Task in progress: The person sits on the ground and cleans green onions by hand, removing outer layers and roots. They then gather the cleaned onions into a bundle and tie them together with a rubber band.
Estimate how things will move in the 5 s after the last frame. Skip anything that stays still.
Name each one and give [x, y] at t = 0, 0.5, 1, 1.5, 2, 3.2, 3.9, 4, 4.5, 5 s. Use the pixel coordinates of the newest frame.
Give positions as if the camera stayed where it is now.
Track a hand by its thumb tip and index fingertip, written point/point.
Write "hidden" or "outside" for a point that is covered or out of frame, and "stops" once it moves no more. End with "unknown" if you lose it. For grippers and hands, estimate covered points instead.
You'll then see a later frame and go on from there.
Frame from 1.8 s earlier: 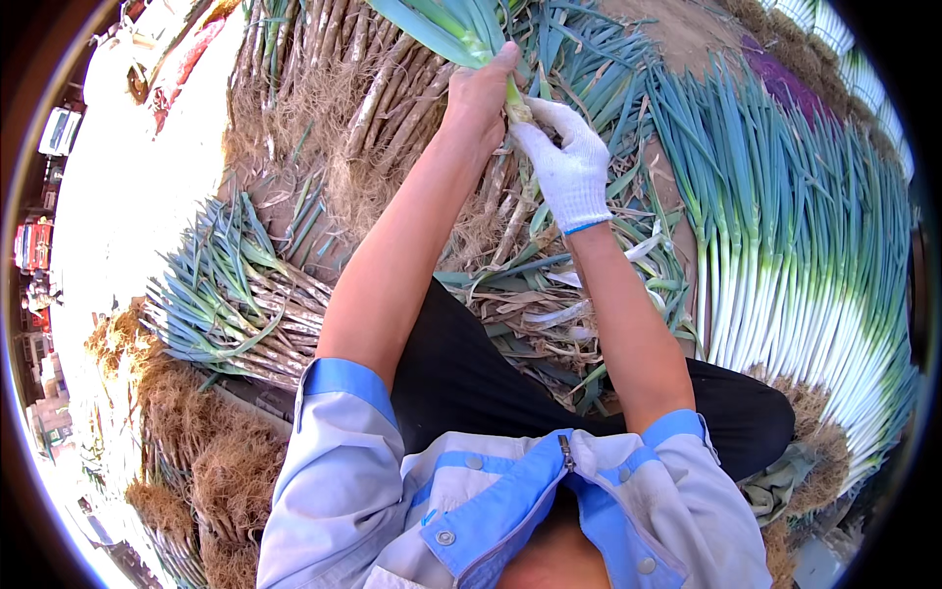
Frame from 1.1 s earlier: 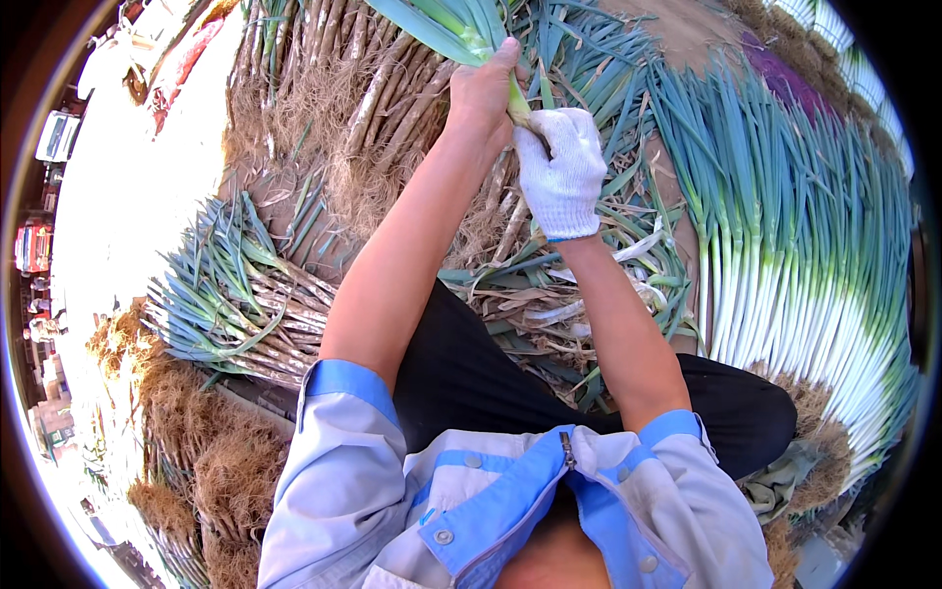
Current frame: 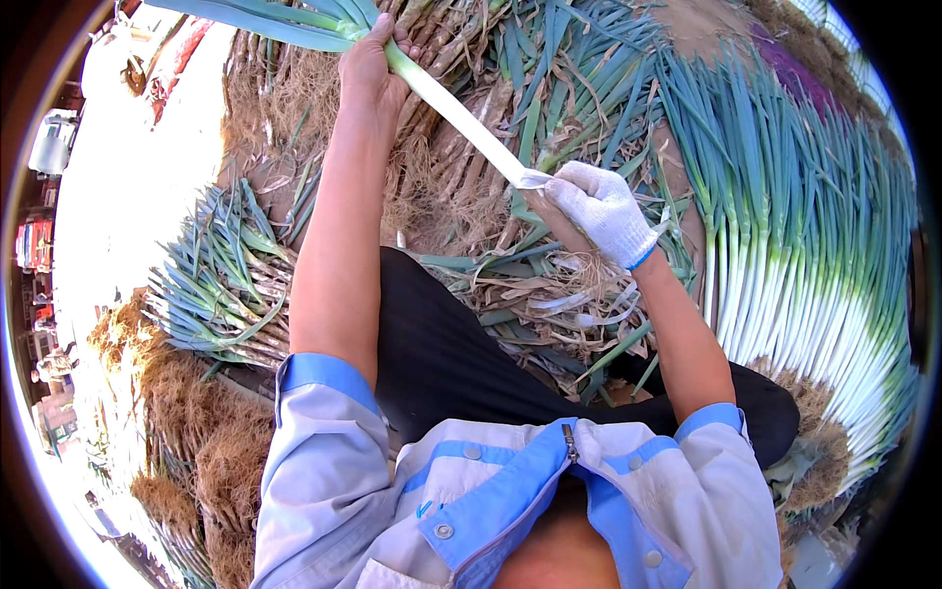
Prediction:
green onion with long white stalk: [419, 80] [319, 109] [537, 74] [829, 219] [808, 277] hidden hidden hidden hidden hidden
thick green onion: hidden hidden hidden [525, 157] [527, 168] [579, 143] [553, 131] [545, 124] [496, 108] [492, 93]
onion outer layer with leaf: [539, 181] [633, 257] [606, 246] [579, 236] [579, 236] hidden hidden hidden hidden hidden
left hand: [383, 14]/[387, 18] [275, 69]/[277, 75] [484, 7]/[484, 13] [521, 172]/[494, 164] [512, 210]/[487, 191] [568, 263]/[531, 251] [507, 44]/[494, 19] [505, 42]/[494, 17] [430, 30]/[427, 29] [440, 29]/[434, 28]
right hand: [551, 187]/[551, 194] [635, 283]/[637, 269] [638, 193]/[641, 156] [827, 298]/[836, 286] [797, 327]/[803, 325] [577, 126]/[571, 101] [547, 83]/[531, 70] [542, 70]/[529, 65] [575, 173]/[574, 181] [512, 141]/[509, 129]

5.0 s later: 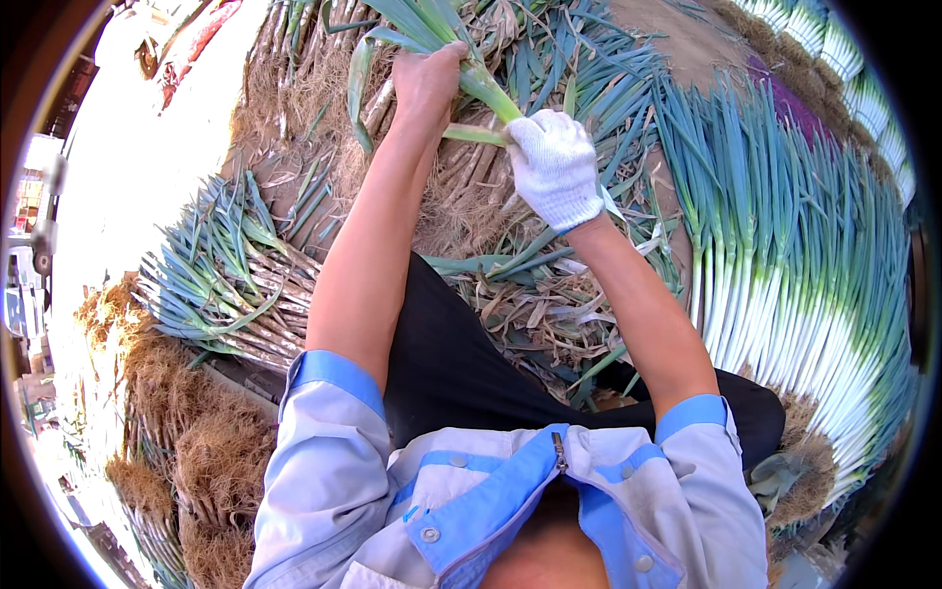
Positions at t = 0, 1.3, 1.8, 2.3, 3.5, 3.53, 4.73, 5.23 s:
thick green onion: [502, 106] [548, 89] [440, 81] [368, 113] [703, 36] [717, 21] [772, 278] [772, 278]
onion outer layer with leaf: hidden [566, 175] [591, 226] [594, 238] [602, 208] stops
left hand: [462, 44]/[456, 43] [534, 33]/[539, 31] [431, 36]/[424, 32] [338, 66]/[347, 63] [548, 69]/[547, 91] [554, 79]/[551, 97] [490, 187]/[480, 187] [484, 173]/[471, 171]
right hand: [517, 150]/[516, 138] [604, 156]/[576, 156] [607, 242]/[605, 250] [618, 276]/[623, 276] [747, 116]/[743, 102] [769, 124]/[765, 113] [761, 296]/[757, 296] [717, 213]/[716, 210]

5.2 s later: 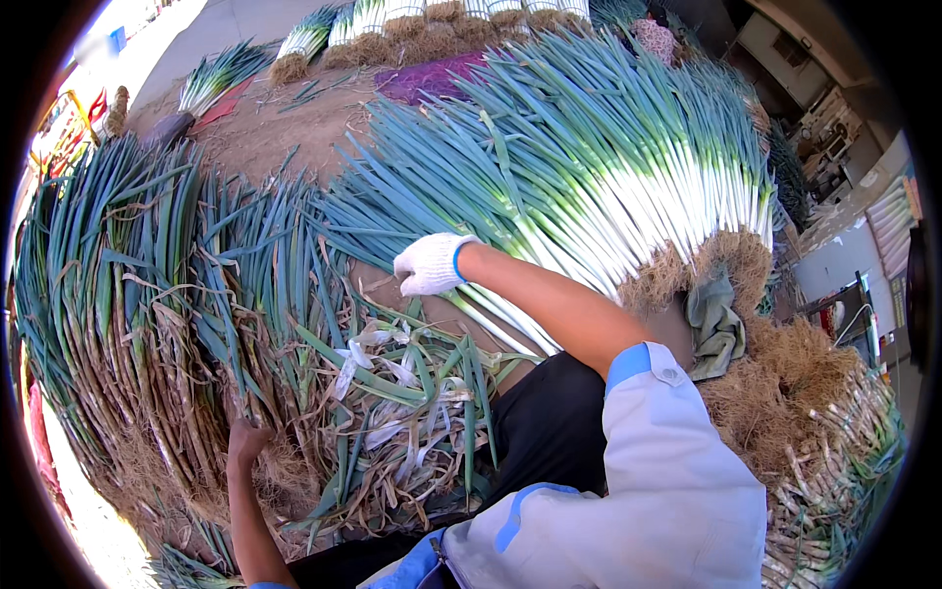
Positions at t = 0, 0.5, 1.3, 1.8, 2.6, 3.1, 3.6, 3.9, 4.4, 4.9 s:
slender green onion: [233, 368] [254, 341] [205, 381] [202, 409] [206, 396] [213, 394] [236, 345] [229, 402] [216, 403] [211, 417]
left hand: [266, 434]/[259, 440] [298, 445]/[292, 458] [183, 395]/[201, 399] [157, 385]/[168, 375] [162, 387]/[163, 380] [168, 380]/[181, 373] [313, 418]/[343, 448] [181, 377]/[198, 380] [182, 379]/[186, 375] [159, 394]/[160, 382]
right hand: [408, 291]/[411, 280] [263, 393]/[270, 399] [311, 476]/[292, 436] [317, 462]/[290, 426] [287, 402]/[285, 361] [252, 417]/[229, 388] [262, 373]/[252, 347] [279, 423]/[262, 400] [242, 418]/[236, 410] [251, 430]/[235, 390]

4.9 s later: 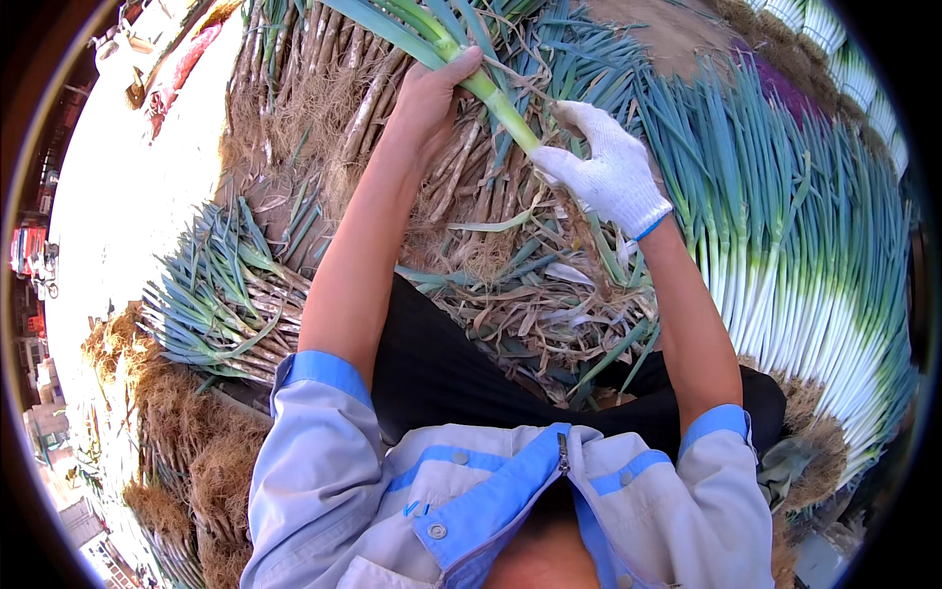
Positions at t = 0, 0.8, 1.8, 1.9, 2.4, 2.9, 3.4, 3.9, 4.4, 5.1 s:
slender green onion: [505, 112] [509, 103] [493, 111] [494, 112] [460, 117] [360, 127] [315, 130] [655, 81] [777, 278] hidden
onion outer layer with leaf: hidden hidden hidden hidden [511, 171] [596, 231] [609, 212] [595, 206] stops
left hand: [473, 49]/[474, 46] [478, 48]/[490, 66] [436, 39]/[446, 43] [432, 40]/[442, 43] [434, 50]/[440, 56] [318, 96]/[315, 103] [268, 96]/[268, 101] [601, 9]/[603, 27] [560, 111]/[547, 145] [480, 205]/[460, 207]
right hand: [541, 156]/[555, 118] [533, 123]/[545, 119] [529, 134]/[516, 147] [528, 138]/[521, 152] [516, 183]/[521, 174] [602, 263]/[611, 267] [636, 257]/[647, 245] [700, 181]/[701, 159] [771, 310]/[778, 304] [749, 290]/[748, 287]

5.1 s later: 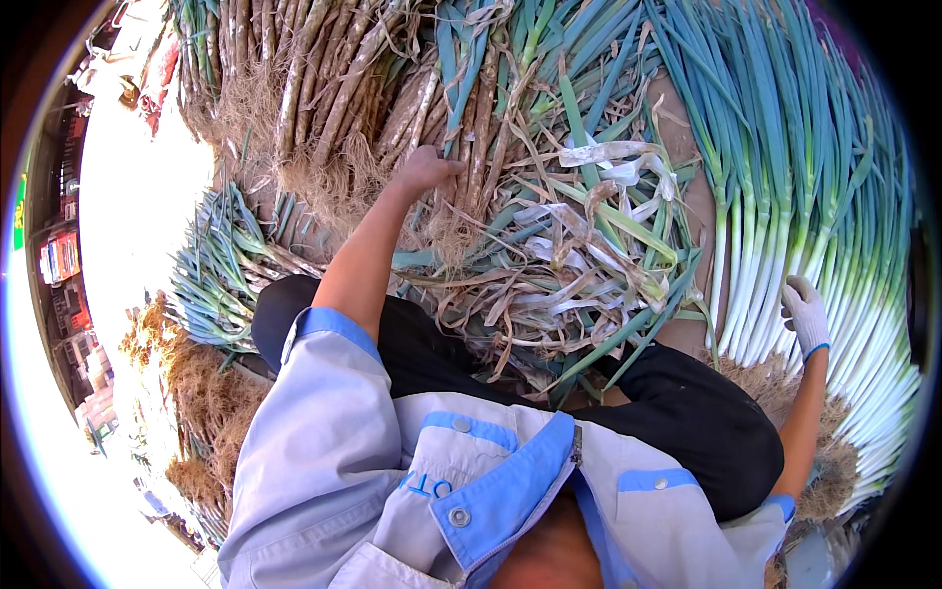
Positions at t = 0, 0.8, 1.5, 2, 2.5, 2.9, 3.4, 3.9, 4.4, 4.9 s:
thick leafy green onion: hidden [422, 108] [435, 91] [469, 129] [532, 127] [529, 141] [500, 146] [464, 135] [458, 132] [428, 105]
thin unpeeled green onions: [508, 103] [507, 100] [540, 106] [566, 108] hidden hidden hidden hidden hidden hidden
left hand: [459, 165]/[441, 167] [423, 117]/[424, 120] [435, 124]/[435, 133] [473, 161]/[454, 164] [491, 169]/[470, 192] [463, 108]/[463, 123] [431, 61]/[444, 84] [427, 56]/[439, 36] [442, 47]/[451, 39] [392, 28]/[397, 26]
right hand: [788, 288]/[788, 281] [475, 150]/[474, 142] [529, 156]/[533, 155] [560, 171]/[587, 155] [554, 157]/[535, 149] [550, 209]/[530, 200] [545, 232]/[515, 234] [533, 168]/[551, 153] [471, 118]/[468, 116] [454, 168]/[499, 104]

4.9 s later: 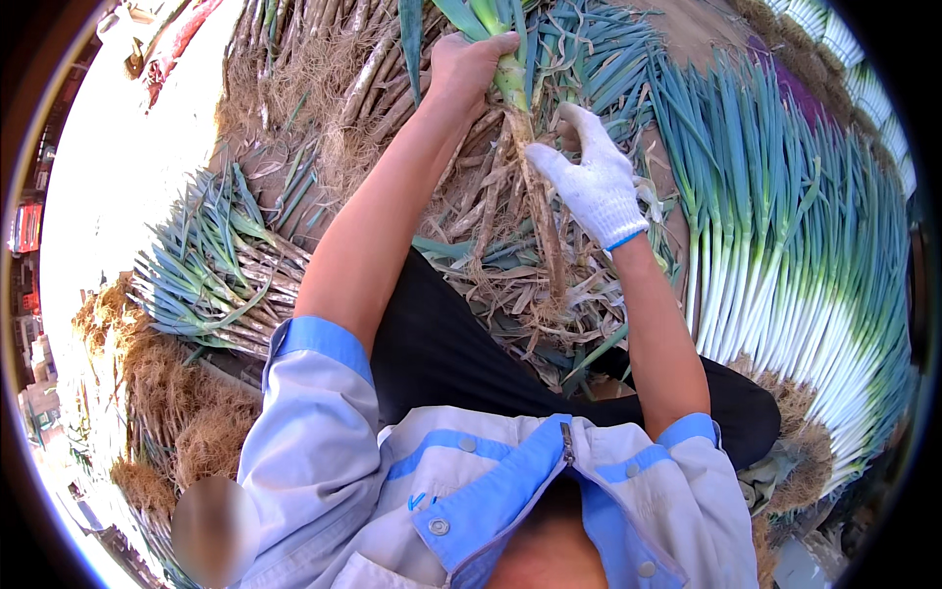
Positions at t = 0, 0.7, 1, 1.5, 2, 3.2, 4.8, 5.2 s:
thick leafy green onion: [515, 103] [552, 84] [559, 93] [509, 80] [463, 68] [406, 87] [801, 286] [806, 278]
left hand: [513, 34]/[504, 35] [543, 41]/[543, 53] [572, 58]/[564, 75] [522, 37]/[506, 49] [409, 3]/[438, 10] [369, 17]/[369, 26] [513, 148]/[504, 156] [525, 131]/[508, 139]
right hand: [542, 152]/[574, 114] [556, 104]/[562, 98] [564, 111]/[568, 101] [512, 140]/[524, 135] [534, 142]/[527, 132] [643, 247]/[638, 194] [795, 310]/[804, 306] [812, 288]/[812, 285]

